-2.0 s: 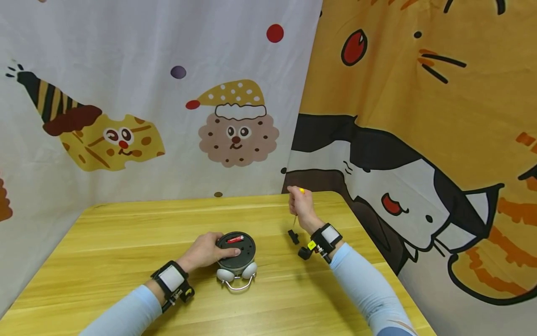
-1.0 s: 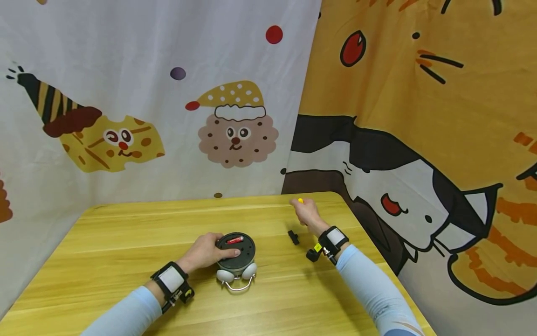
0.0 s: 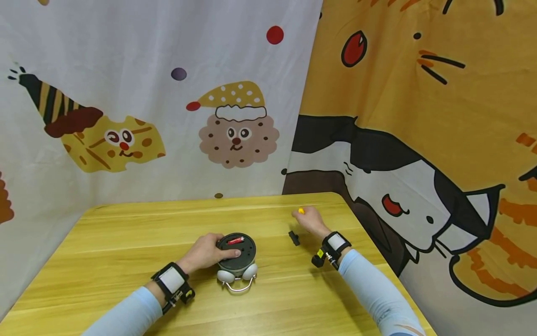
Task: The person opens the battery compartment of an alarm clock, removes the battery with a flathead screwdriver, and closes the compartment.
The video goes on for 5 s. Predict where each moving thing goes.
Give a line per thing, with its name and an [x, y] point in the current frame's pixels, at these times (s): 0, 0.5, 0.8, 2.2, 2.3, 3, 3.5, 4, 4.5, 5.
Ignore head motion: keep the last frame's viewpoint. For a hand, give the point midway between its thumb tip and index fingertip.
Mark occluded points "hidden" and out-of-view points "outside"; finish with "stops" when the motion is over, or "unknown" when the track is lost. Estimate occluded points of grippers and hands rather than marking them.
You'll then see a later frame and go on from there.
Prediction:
yellow-handled screwdriver: [305, 215] [305, 219] [306, 220] [302, 221] [302, 221] [303, 224] [303, 226] [304, 226] [302, 226] hidden

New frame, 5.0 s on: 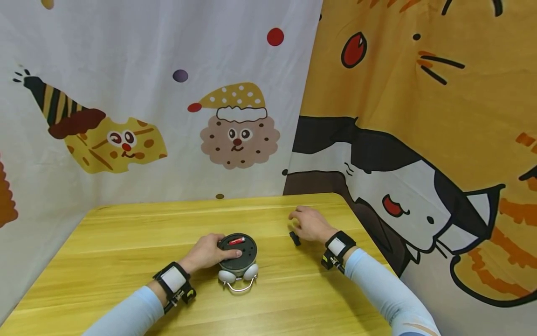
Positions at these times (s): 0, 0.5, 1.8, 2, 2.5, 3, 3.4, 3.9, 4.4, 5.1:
right hand: [294, 224] [288, 224] [265, 230] [260, 233] [251, 239] [248, 243] [247, 244] [246, 244] [244, 241] [241, 239]

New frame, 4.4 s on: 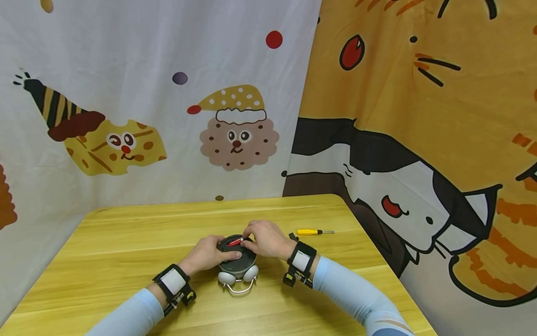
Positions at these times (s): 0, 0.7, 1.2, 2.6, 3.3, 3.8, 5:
red battery: [236, 242] [234, 242] [235, 240] [239, 239] [256, 229] [266, 230] [276, 239]
right hand: [244, 242] [240, 240] [238, 236] [243, 239] [262, 230] [272, 231] [280, 240]

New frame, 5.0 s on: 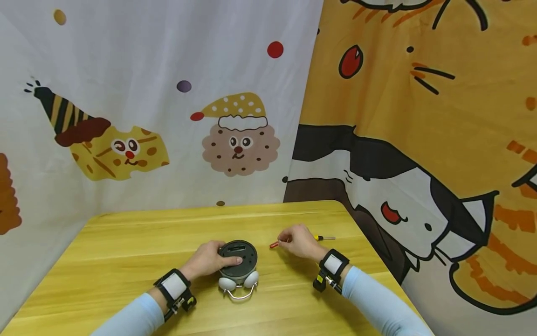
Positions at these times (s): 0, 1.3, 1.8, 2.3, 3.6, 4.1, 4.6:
right hand: [281, 244] [285, 246] [286, 247] [286, 247] [295, 243] stops

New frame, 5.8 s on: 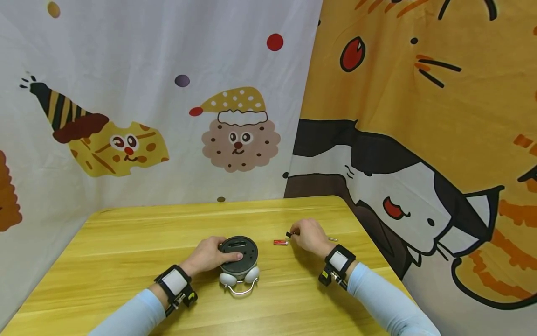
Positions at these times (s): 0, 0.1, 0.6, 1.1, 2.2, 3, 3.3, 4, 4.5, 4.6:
black battery cover: [290, 235] [289, 233] [283, 229] [277, 227] [258, 230] [241, 238] [238, 238] [234, 241] stops
right hand: [294, 237] [292, 235] [286, 229] [280, 228] [260, 229] [244, 236] [243, 238] [239, 242] stops

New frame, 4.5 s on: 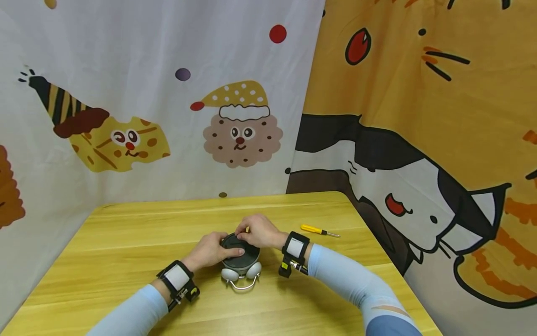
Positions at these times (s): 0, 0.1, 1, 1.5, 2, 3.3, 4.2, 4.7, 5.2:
left hand: [240, 251] [240, 250] [240, 251] [240, 252] [241, 252] [240, 244] [241, 268] stops
right hand: [239, 238] [238, 237] [238, 238] [239, 239] [239, 240] [246, 250] [251, 263] [250, 270] [250, 269]

